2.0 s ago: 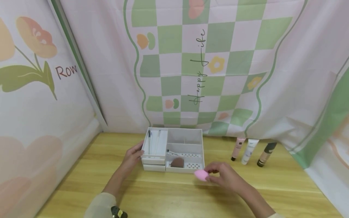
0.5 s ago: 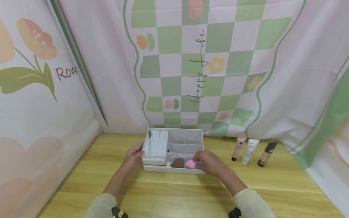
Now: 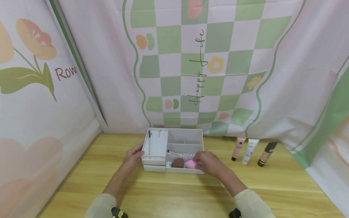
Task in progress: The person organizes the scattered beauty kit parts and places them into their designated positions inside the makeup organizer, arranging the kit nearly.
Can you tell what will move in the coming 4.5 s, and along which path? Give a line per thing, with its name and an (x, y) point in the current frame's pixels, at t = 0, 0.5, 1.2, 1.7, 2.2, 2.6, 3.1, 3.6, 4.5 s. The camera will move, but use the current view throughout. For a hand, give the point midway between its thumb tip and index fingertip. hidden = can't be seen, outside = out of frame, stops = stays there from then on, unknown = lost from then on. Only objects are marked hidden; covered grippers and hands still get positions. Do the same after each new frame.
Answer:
black and beige foundation tube: (267, 154) (267, 154) (267, 154) (267, 154) (267, 154) (267, 154) (267, 154) (268, 154) (277, 135)
right hand: (202, 165) (202, 165) (220, 151) (264, 133) (285, 141) (282, 148) (277, 151) (277, 149) (287, 128)

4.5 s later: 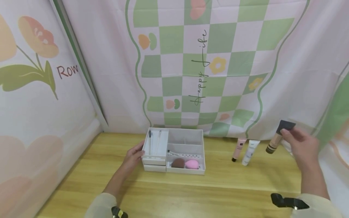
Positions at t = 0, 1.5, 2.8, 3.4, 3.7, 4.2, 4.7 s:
black and beige foundation tube: (279, 137) (220, 125) (178, 131) (174, 136) stops
right hand: (288, 129) (228, 117) (186, 125) (181, 133) (182, 134) (182, 134) (184, 132)

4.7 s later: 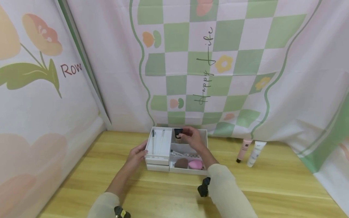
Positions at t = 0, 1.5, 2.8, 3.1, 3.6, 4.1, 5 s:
white cosmetic tube: (256, 154) (256, 154) (256, 154) (256, 155) (256, 154) (259, 151) (267, 130)
right hand: (188, 132) (254, 122) (265, 149) (265, 149) (265, 148) (268, 145) (278, 123)

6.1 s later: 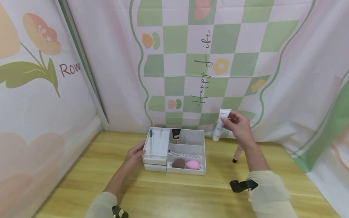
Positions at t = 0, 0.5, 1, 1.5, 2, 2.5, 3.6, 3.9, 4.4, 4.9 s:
white cosmetic tube: (221, 125) (202, 126) (192, 132) (190, 136) stops
right hand: (229, 116) (211, 121) (200, 127) (197, 132) (197, 135) (197, 134) (203, 130) (208, 128) (220, 123) (235, 122)

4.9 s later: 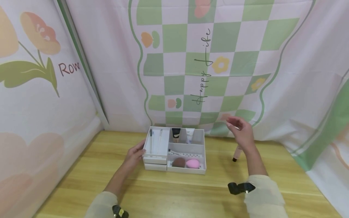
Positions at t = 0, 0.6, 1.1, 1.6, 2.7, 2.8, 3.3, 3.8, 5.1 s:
pink tube with black cap: (237, 153) (237, 153) (237, 153) (240, 150) (239, 149) (239, 148) (236, 138) (230, 131) (211, 126)
right hand: (235, 121) (254, 127) (252, 138) (248, 144) (247, 142) (247, 141) (244, 131) (239, 123) (218, 120)

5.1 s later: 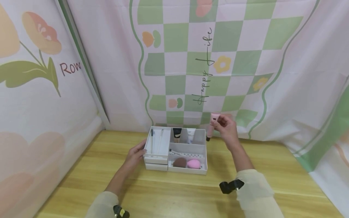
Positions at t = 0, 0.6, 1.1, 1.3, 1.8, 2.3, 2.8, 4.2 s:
pink tube with black cap: (212, 127) (207, 130) (206, 132) (205, 132) (204, 134) (203, 136) (203, 138) hidden
right hand: (220, 120) (214, 124) (213, 125) (213, 126) (212, 129) (211, 132) (210, 134) unknown

